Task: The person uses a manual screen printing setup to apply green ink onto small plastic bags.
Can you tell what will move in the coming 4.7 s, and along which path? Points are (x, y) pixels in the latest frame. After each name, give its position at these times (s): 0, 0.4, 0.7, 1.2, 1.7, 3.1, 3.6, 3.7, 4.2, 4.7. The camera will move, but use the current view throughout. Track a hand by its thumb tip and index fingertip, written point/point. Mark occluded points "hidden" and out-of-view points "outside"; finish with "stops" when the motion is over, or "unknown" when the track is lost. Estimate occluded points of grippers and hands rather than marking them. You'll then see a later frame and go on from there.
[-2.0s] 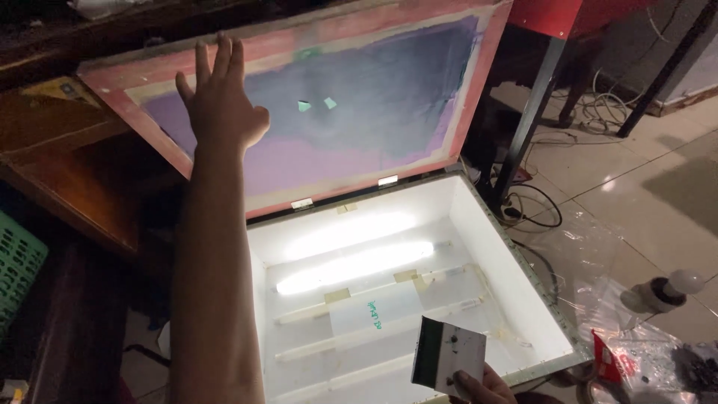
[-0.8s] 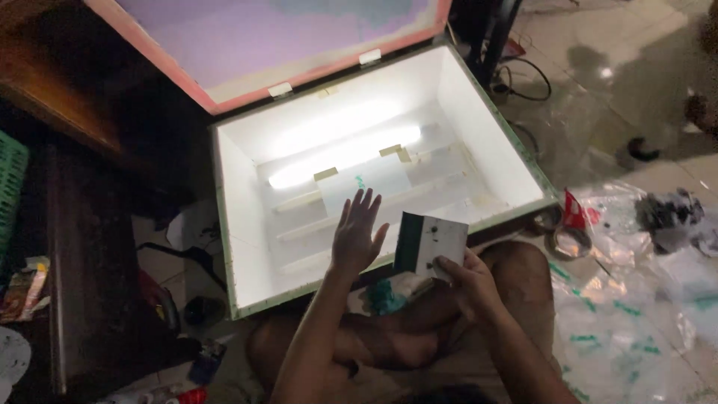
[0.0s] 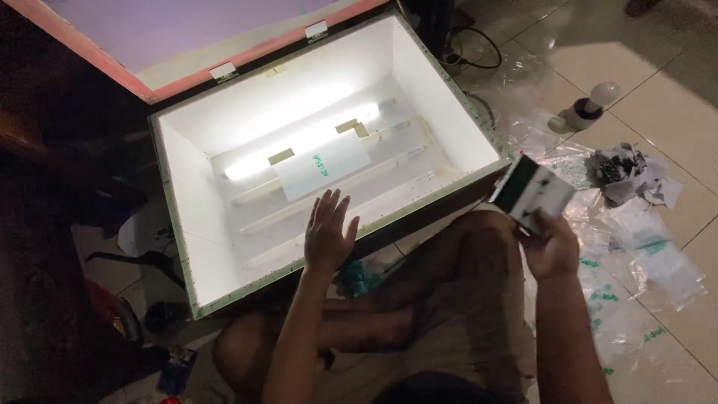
small metal squeegee with green blade: (532, 194) (547, 191) (532, 181) (525, 170) (522, 182) (521, 190) stops
small clear plastic bag with green print: (322, 165) (322, 165) (322, 165) (322, 165) (322, 165) (322, 165) (324, 170) (327, 171) (346, 169) (452, 232)
left hand: (357, 219)/(347, 197) (354, 222)/(341, 201) (352, 223)/(338, 204) (357, 222)/(344, 203) (354, 226)/(339, 206) (353, 225)/(341, 208) (326, 214)/(321, 204) (325, 214)/(320, 204) (321, 212)/(317, 203) (320, 209)/(317, 202)
right hand: (541, 215)/(541, 204) (550, 200)/(549, 198) (530, 187)/(524, 186) (521, 170)/(519, 184) (520, 185)/(522, 188) (545, 187)/(560, 193) (377, 166)/(386, 160) (373, 164)/(380, 160) (383, 172)/(387, 171) (493, 240)/(505, 227)

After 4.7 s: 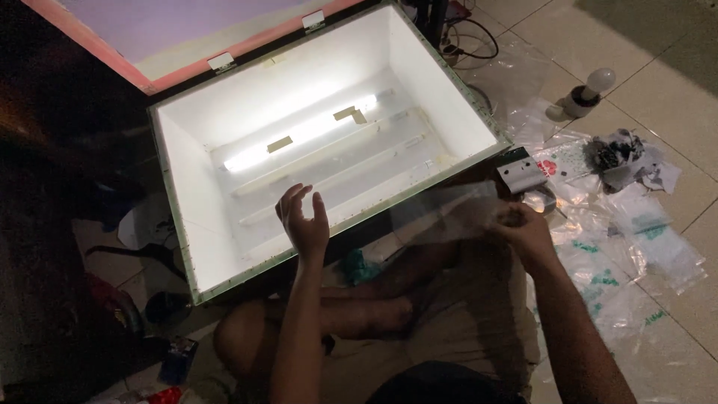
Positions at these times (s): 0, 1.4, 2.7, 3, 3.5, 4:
left hand: (316, 193)/(312, 187) (324, 193)/(316, 184) (330, 206)/(321, 197) stops
right hand: (487, 226)/(499, 214) (610, 377)/(619, 375) (387, 257)/(393, 259) (387, 257)/(392, 258) (412, 248)/(415, 249) (372, 183)/(367, 170)

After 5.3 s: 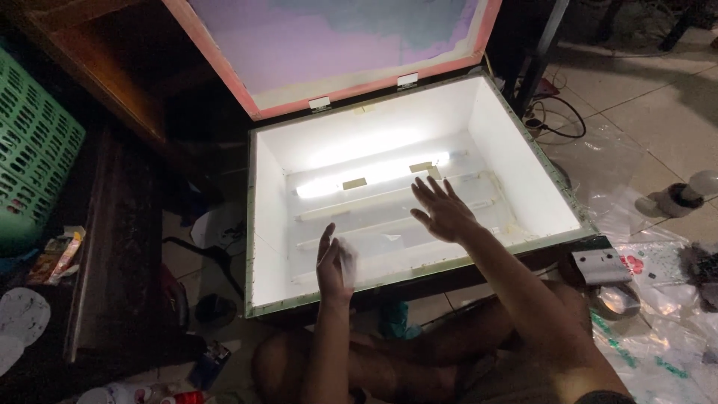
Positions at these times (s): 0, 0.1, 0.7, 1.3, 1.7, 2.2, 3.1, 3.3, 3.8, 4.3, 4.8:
small blank clear plastic bag: (368, 249) (367, 250) (372, 254) (379, 296) (402, 275) (436, 216) (401, 230) (399, 229) (407, 224) (407, 213) (393, 224)
left hand: (336, 240)/(333, 226) (332, 241)/(329, 226) (340, 249)/(336, 233) (356, 289)/(341, 268) (358, 285)/(345, 264) (388, 286)/(384, 273) (392, 267)/(375, 247) (381, 252)/(363, 233) (423, 237)/(392, 182) (375, 226)/(378, 227) (392, 258)/(387, 229)
right hand: (413, 212)/(410, 189) (409, 228)/(405, 204) (457, 299)/(466, 300) (414, 284)/(412, 289) (453, 272)/(450, 271) (408, 247)/(410, 243) (432, 220)/(444, 202) (434, 213)/(434, 211) (444, 203)/(442, 200) (450, 203)/(450, 201) (432, 229)/(426, 224)

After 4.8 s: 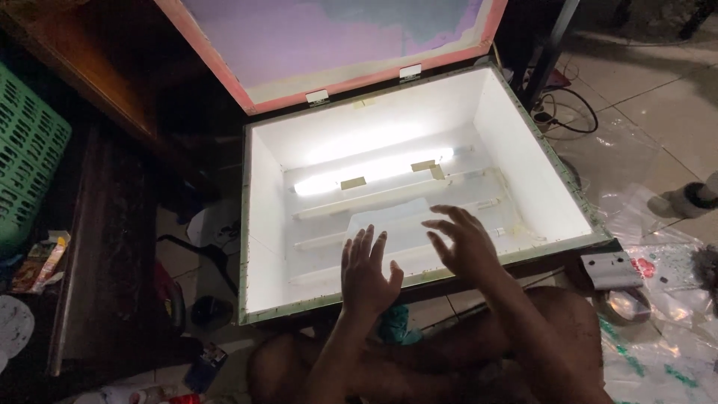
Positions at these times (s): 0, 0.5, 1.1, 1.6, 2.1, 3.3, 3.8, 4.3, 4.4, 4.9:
left hand: (391, 263)/(386, 232) (404, 256)/(385, 229) (401, 254)/(377, 226) (388, 234)/(362, 213) (363, 225)/(363, 213) (433, 234)/(412, 205) (388, 238)/(355, 217) (392, 236)/(372, 211) (392, 236)/(370, 211) (390, 229)/(364, 207)
right hand: (433, 232)/(426, 227) (404, 247)/(408, 217) (409, 239)/(423, 208) (418, 238)/(430, 207) (416, 240)/(429, 209) (425, 238)/(429, 207) (417, 242)/(429, 210) (402, 244)/(414, 212) (403, 239)/(415, 207) (414, 222)/(428, 195)

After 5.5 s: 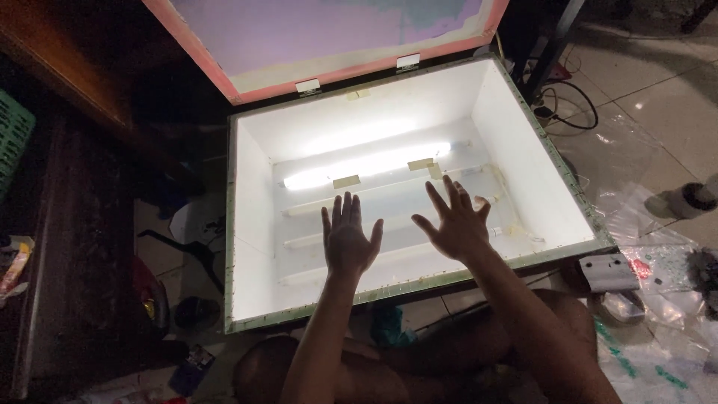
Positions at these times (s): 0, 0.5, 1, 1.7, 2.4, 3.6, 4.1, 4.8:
right hand: (416, 216)/(429, 187) (416, 208)/(428, 180) (416, 211)/(429, 186) (415, 210)/(430, 182) (418, 203)/(433, 179) (422, 201)/(441, 171) (419, 203)/(431, 183) (419, 204)/(432, 183)

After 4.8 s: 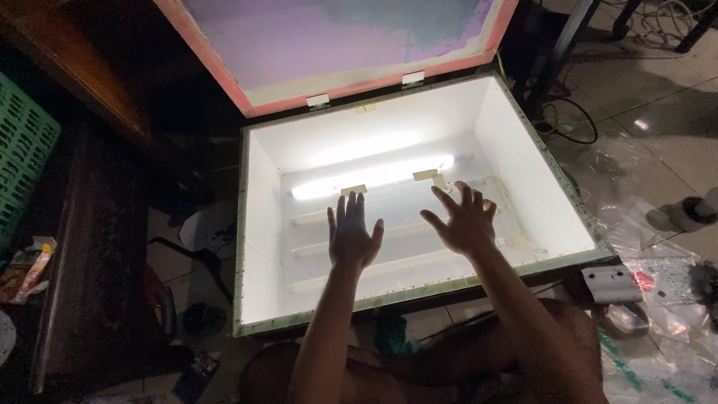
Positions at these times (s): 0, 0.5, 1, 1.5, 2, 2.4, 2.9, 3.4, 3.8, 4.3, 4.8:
hinged screen printing frame with pink border: (340, 40) (340, 40) (340, 40) (340, 40) (340, 40) (340, 40) (340, 40) outside outside (370, 34) (419, 107)
left hand: (379, 222)/(360, 197) (358, 220)/(345, 196) (349, 221)/(343, 205) (350, 222)/(345, 207) (354, 220)/(349, 207) (369, 217)/(361, 204) outside outside outside (294, 27)/(301, 23) (334, 137)/(336, 143)
right hand: (423, 211)/(436, 191) (432, 206)/(452, 177) (463, 196)/(483, 175) (462, 198)/(482, 182) (458, 198)/(476, 183) (462, 197)/(477, 181) (462, 199)/(474, 185) (461, 200)/(472, 187) (464, 197)/(476, 185) (469, 197)/(477, 184) (468, 198)/(472, 188)

